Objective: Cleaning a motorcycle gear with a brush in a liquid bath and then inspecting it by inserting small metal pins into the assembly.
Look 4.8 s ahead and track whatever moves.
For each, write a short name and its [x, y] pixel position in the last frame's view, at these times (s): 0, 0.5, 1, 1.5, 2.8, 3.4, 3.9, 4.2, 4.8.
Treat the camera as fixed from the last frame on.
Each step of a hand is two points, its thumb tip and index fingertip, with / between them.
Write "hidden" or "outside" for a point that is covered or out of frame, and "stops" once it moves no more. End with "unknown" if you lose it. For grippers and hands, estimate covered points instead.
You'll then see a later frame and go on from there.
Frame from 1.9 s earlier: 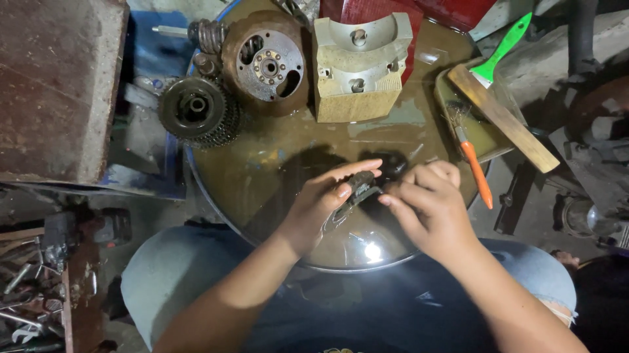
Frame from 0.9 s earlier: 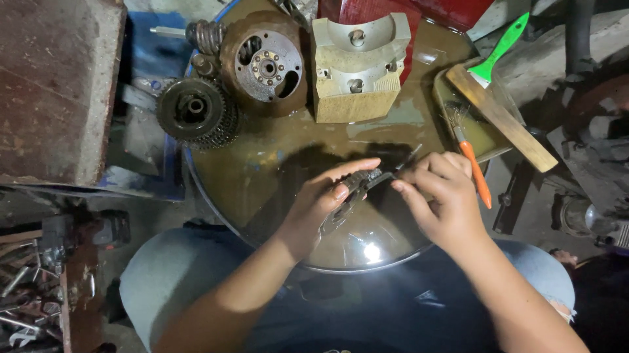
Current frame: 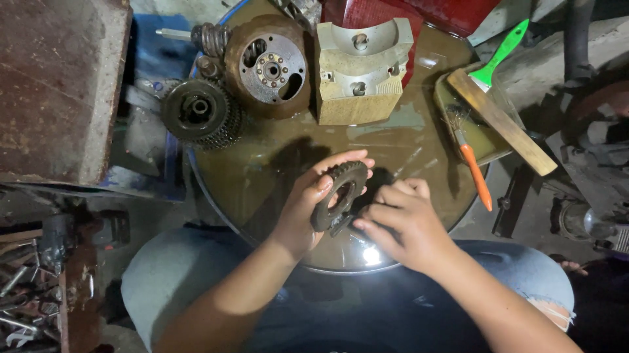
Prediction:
dark metal ring gear: [339, 195] [338, 195] [335, 192] [337, 200] [331, 189] [335, 190] [333, 187] [334, 197] [323, 185]
small dark toothbrush-style brush: [364, 206] [373, 200] [379, 190] [380, 204] [375, 191] [382, 182] [391, 175] [360, 220] [384, 189]
left hand: [328, 179]/[363, 154] [320, 180]/[358, 153] [315, 179]/[355, 150] [309, 191]/[362, 157] [318, 180]/[350, 143] [328, 188]/[357, 152] [326, 195]/[354, 154] [317, 204]/[356, 163] [300, 183]/[339, 141]
right hand: [358, 224]/[365, 224] [366, 217]/[372, 217] [373, 205]/[382, 208] [375, 204]/[366, 203] [378, 205]/[378, 204] [379, 198]/[381, 195] [388, 187]/[389, 180] [362, 221]/[352, 224] [390, 203]/[382, 192]

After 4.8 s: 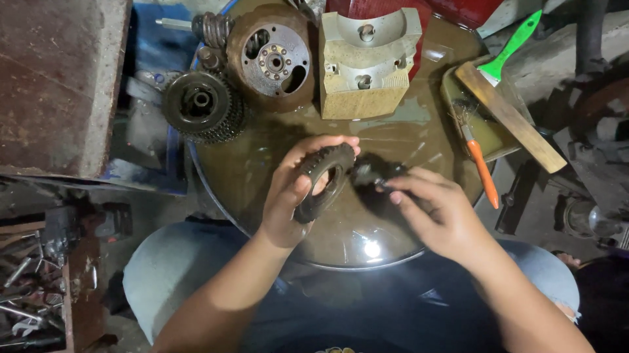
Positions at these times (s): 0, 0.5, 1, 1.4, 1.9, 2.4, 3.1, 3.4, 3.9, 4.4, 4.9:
dark metal ring gear: [325, 181] [344, 186] [346, 187] [343, 188] [346, 189] stops
small dark toothbrush-style brush: [387, 185] [381, 188] [377, 194] [375, 193] [372, 201] [372, 199] [375, 194] [385, 178] [386, 180] [383, 186] [374, 197]
left hand: [302, 180]/[342, 136] [338, 195]/[367, 158] [340, 193]/[367, 158] [336, 189]/[362, 155] [339, 190]/[368, 157] [343, 193]/[368, 161] [347, 195]/[369, 163] [345, 194]/[369, 162] [343, 194]/[370, 161] [345, 192]/[371, 162] [342, 190]/[366, 158]
right hand: [393, 200]/[385, 188] [380, 207]/[378, 202] [370, 215]/[370, 211] [370, 212]/[372, 208] [365, 220]/[365, 217] [367, 216]/[369, 212] [368, 212]/[369, 209] [378, 199]/[380, 195] [377, 202]/[380, 198] [374, 206]/[379, 202] [366, 216]/[370, 212]

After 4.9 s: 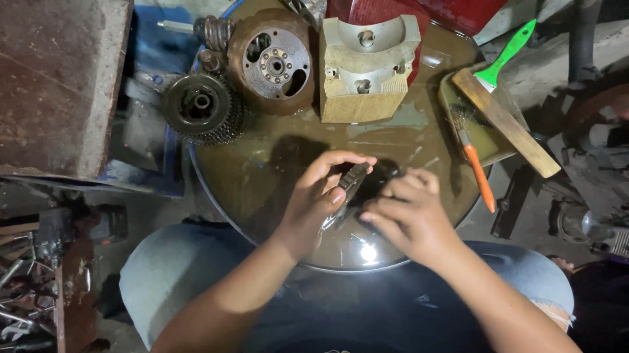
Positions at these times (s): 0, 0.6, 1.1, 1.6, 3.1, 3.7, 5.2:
dark metal ring gear: [348, 186] [351, 188] [351, 187] [349, 185] [359, 190] [368, 192] [366, 191]
small dark toothbrush-style brush: [372, 200] [376, 195] [385, 184] [385, 179] [370, 208] [397, 179] [397, 176]
left hand: [342, 192]/[365, 161] [345, 197]/[367, 165] [345, 197]/[364, 165] [342, 192]/[361, 163] [348, 192]/[368, 170] [365, 201]/[379, 181] [371, 207]/[376, 176]
right hand: [365, 218]/[368, 215] [368, 215]/[374, 212] [375, 207]/[380, 203] [379, 202]/[383, 196] [364, 225]/[367, 222] [395, 198]/[400, 195] [395, 193]/[397, 197]

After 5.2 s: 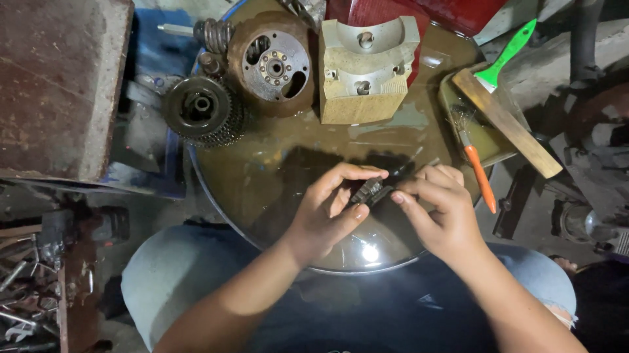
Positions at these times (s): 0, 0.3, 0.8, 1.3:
dark metal ring gear: [365, 192] [356, 187] [354, 187] [348, 193]
small dark toothbrush-style brush: [396, 176] [390, 182] [389, 185] [387, 188]
left hand: [369, 208]/[375, 177] [356, 201]/[366, 170] [353, 198]/[367, 168] [346, 194]/[362, 167]
right hand: [394, 194]/[396, 198] [386, 197]/[391, 200] [384, 204]/[388, 203] [383, 204]/[388, 203]

